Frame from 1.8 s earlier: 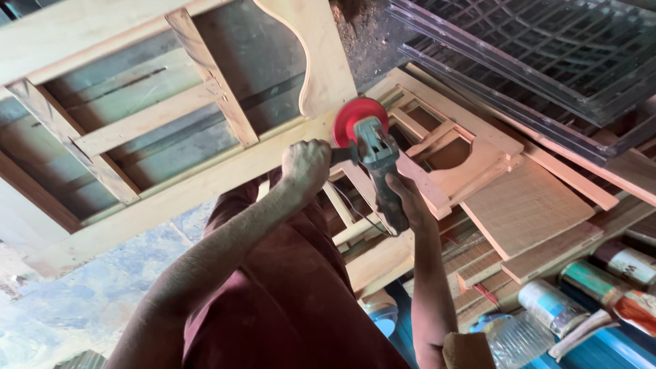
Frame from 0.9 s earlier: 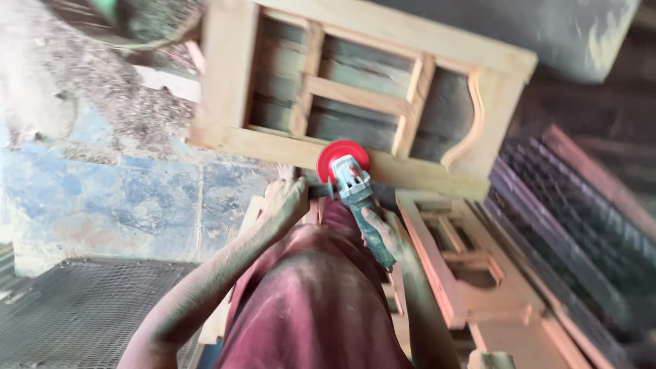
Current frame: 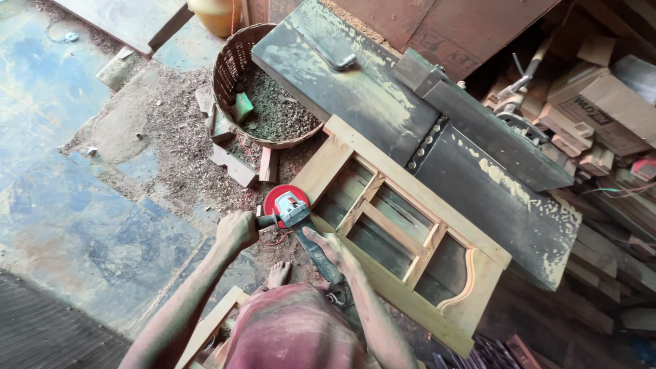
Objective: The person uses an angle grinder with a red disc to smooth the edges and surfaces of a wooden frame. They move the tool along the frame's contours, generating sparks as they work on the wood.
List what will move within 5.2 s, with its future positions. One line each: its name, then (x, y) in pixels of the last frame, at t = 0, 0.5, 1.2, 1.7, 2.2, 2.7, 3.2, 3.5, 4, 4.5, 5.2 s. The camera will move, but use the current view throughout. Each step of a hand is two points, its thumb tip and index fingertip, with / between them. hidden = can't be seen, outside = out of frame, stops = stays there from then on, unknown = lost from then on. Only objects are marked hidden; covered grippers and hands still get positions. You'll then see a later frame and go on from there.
angle grinder with red disc: (299, 223) (345, 256) (412, 239) (391, 177) (382, 167) (383, 162) (385, 163) (387, 164) (382, 162) (384, 163) (386, 166)
left hand: (249, 227)/(247, 230) (300, 249)/(297, 253) (361, 227)/(359, 222) (354, 161)/(352, 160) (346, 150)/(345, 150) (348, 146)/(347, 145) (351, 144)/(350, 144) (354, 146)/(351, 146) (348, 141)/(346, 143) (352, 143)/(345, 146) (354, 145)/(344, 148)
right hand: (307, 230)/(309, 249) (356, 267)/(347, 279) (420, 254)/(417, 262) (391, 186)/(389, 200) (380, 170)/(375, 186) (381, 168)/(375, 184) (384, 166)/(376, 182) (385, 167)/(376, 184) (381, 164)/(374, 181) (383, 166)/(374, 183) (386, 168)/(377, 181)

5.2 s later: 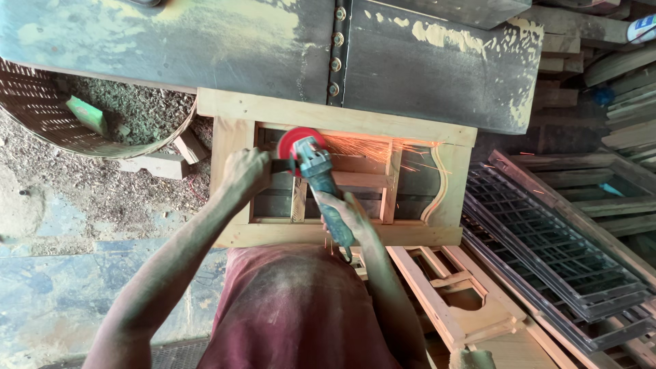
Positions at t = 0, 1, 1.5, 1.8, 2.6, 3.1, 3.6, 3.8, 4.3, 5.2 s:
angle grinder with red disc: (318, 172) (312, 169) (307, 170) (323, 173) (329, 173) (307, 172) (341, 179) (370, 199) (417, 190) (420, 182)
left hand: (265, 159)/(257, 170) (261, 160)/(256, 166) (266, 169)/(249, 169) (270, 163)/(265, 169) (278, 162)/(275, 167) (256, 166)/(251, 172) (289, 172)/(286, 175) (321, 188)/(318, 188) (370, 178)/(367, 177) (370, 171)/(366, 173)
right hand: (321, 198)/(320, 206) (316, 194)/(317, 208) (311, 192)/(314, 207) (325, 195)/(327, 210) (332, 196)/(331, 208) (312, 197)/(316, 210) (343, 204)/(343, 215) (371, 221)/(371, 230) (422, 212)/(417, 218) (429, 203)/(421, 207)

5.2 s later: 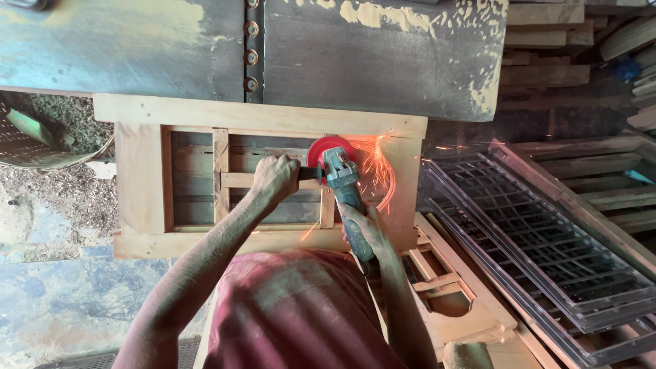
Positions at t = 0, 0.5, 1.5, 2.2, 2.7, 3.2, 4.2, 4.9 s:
angle grinder with red disc: (343, 182) (344, 183) (346, 187) (333, 179) (352, 180) (329, 179) (347, 181) (268, 189)
left hand: (292, 172)/(288, 174) (294, 172)/(290, 173) (295, 177)/(291, 179) (283, 173)/(278, 177) (301, 167)/(296, 175) (279, 176)/(275, 179) (295, 173)/(292, 181) (224, 202)/(217, 204)
right hand: (343, 207)/(342, 210) (343, 209)/(343, 215) (345, 211)/(345, 218) (333, 206)/(335, 216) (351, 204)/(351, 210) (330, 204)/(332, 210) (350, 203)/(349, 210) (273, 215)/(285, 213)

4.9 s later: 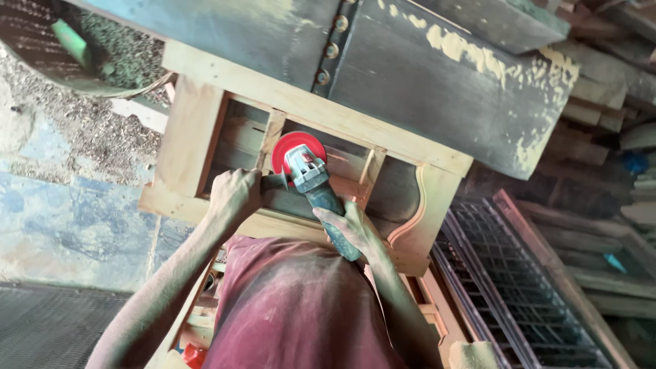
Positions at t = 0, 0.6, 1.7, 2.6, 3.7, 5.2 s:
angle grinder with red disc: (313, 184) (283, 187) (308, 201) (269, 192) (300, 205) (313, 215)
left hand: (263, 183)/(255, 182) (236, 187)/(230, 190) (249, 192)/(250, 186) (215, 187)/(213, 186) (243, 190)/(241, 196) (258, 200)/(256, 206)
right hand: (317, 212)/(324, 213) (280, 215)/(291, 214) (303, 230)/(310, 233) (259, 218)/(273, 220) (292, 234)/(299, 236) (312, 246)/(319, 247)

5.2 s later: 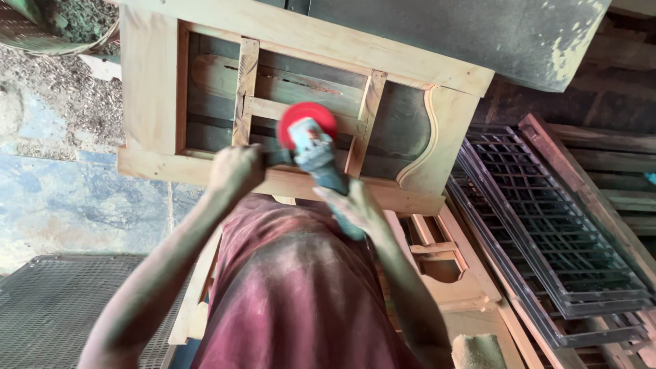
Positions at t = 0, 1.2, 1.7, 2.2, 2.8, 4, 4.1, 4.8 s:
angle grinder with red disc: (318, 162) (291, 146) (340, 162) (362, 168) (368, 163) (379, 141) (379, 141) (360, 126)
left hand: (257, 155)/(256, 161) (233, 149)/(226, 152) (281, 151)/(278, 156) (305, 156)/(302, 162) (312, 148)/(308, 150) (329, 114)/(324, 114) (329, 114)/(325, 114) (325, 102)/(309, 103)
right hand: (321, 193)/(329, 194) (291, 177)/(303, 180) (339, 190)/(343, 193) (360, 194)/(364, 195) (367, 189)/(369, 189) (390, 160)/(375, 174) (388, 160)/(373, 174) (378, 154)/(359, 162)

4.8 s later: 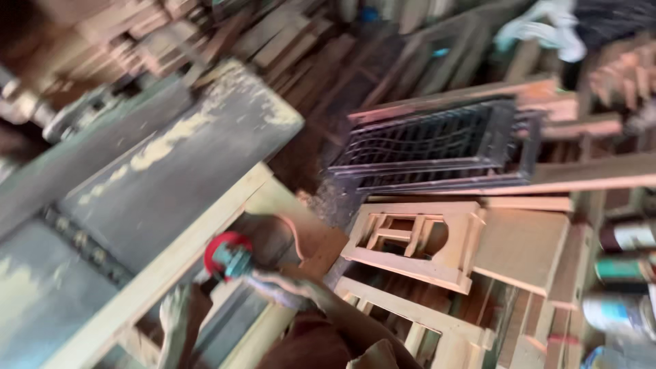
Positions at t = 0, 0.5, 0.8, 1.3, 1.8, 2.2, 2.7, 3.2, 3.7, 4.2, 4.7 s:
angle grinder with red disc: (244, 266) (257, 258) (261, 257) (257, 257) (257, 259) (267, 269) (254, 256) (269, 264) (282, 276) (264, 274) (207, 320)
left hand: (210, 280)/(203, 291) (214, 275)/(213, 277) (220, 277)/(217, 279) (213, 275)/(214, 277) (216, 281)/(215, 282) (225, 291)/(225, 292) (213, 279)/(213, 280) (232, 291)/(232, 292) (246, 306)/(247, 307) (229, 307)/(230, 306) (180, 365)/(180, 368)
right hand: (265, 270)/(269, 284) (271, 263)/(277, 281) (278, 264)/(284, 283) (268, 263)/(276, 282) (269, 266)/(277, 284) (280, 276)/(289, 297) (265, 261)/(275, 282) (281, 269)/(290, 286) (294, 282)/(303, 298) (276, 276)/(286, 292) (218, 321)/(239, 331)

